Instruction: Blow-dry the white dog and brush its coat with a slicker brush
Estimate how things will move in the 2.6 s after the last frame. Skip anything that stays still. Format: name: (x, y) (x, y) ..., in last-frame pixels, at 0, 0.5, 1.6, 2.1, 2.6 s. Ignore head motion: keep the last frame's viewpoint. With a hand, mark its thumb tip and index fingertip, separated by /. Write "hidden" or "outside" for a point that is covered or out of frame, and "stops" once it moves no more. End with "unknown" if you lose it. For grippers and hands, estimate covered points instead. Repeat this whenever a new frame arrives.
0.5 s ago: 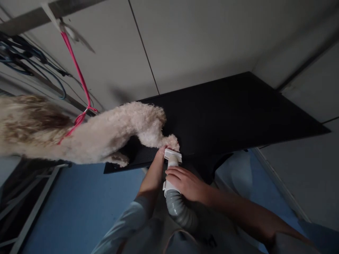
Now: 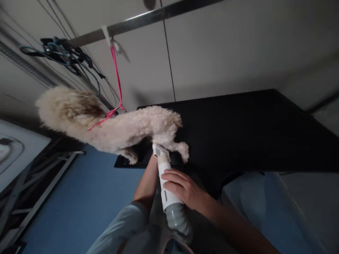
white dryer brush with grey hose: (166, 178) (180, 148) (213, 125) hidden hidden
right hand: (168, 189)/(163, 187) (185, 161)/(192, 145) (232, 124)/(233, 119) unknown

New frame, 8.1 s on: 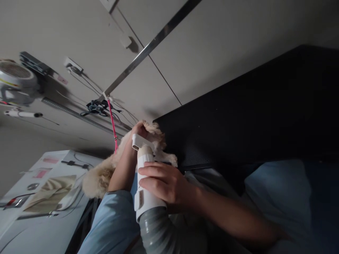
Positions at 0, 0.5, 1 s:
white dryer brush with grey hose: (147, 176) (149, 170) (193, 148)
left hand: (150, 122)/(156, 125) (146, 126)/(146, 132) (158, 130)/(159, 135)
right hand: (143, 197)/(139, 187) (150, 193)/(145, 176) (206, 162)/(210, 142)

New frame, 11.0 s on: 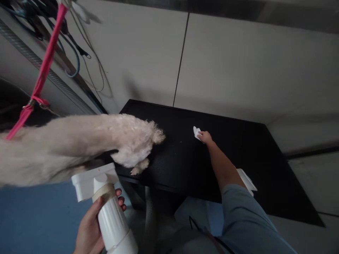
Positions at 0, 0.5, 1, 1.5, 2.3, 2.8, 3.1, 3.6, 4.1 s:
white dryer brush with grey hose: (111, 219) (107, 230) (107, 234) (112, 234) (124, 221) (124, 222) (124, 222) (127, 224) hidden
white wet wipe: (197, 133) (174, 144) (184, 150) (178, 139) (200, 135) (190, 133) (184, 132) (193, 133) (202, 134)
left hand: (109, 198)/(117, 191) (103, 206)/(114, 197) (104, 208)/(116, 203) (108, 206)/(120, 201) (123, 196)/(129, 193) (123, 201)/(129, 197) (123, 199)/(128, 196) (128, 199)/(133, 198) unknown
right hand: (197, 136)/(199, 133) (174, 148)/(173, 142) (180, 149)/(182, 148) (173, 144)/(175, 144) (192, 138)/(195, 136) unknown

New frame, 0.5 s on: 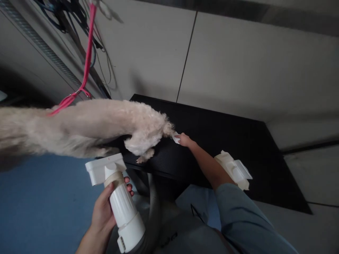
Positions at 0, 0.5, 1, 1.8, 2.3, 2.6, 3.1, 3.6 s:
white dryer brush with grey hose: (121, 203) (121, 207) (124, 206) (134, 198) (134, 199) (134, 200) (136, 202) hidden
white wet wipe: (176, 138) (185, 143) (181, 133) (201, 130) (192, 128) (186, 126) (195, 127) (203, 129)
left hand: (117, 184)/(124, 178) (117, 186)/(126, 183) (121, 184)/(130, 182) (133, 178)/(137, 176) (133, 182)/(137, 180) (132, 180)/(136, 179) (137, 181)/(140, 181) unknown
right hand: (176, 141)/(175, 136) (182, 143)/(184, 142) (176, 138)/(178, 138) (194, 132)/(196, 131) unknown

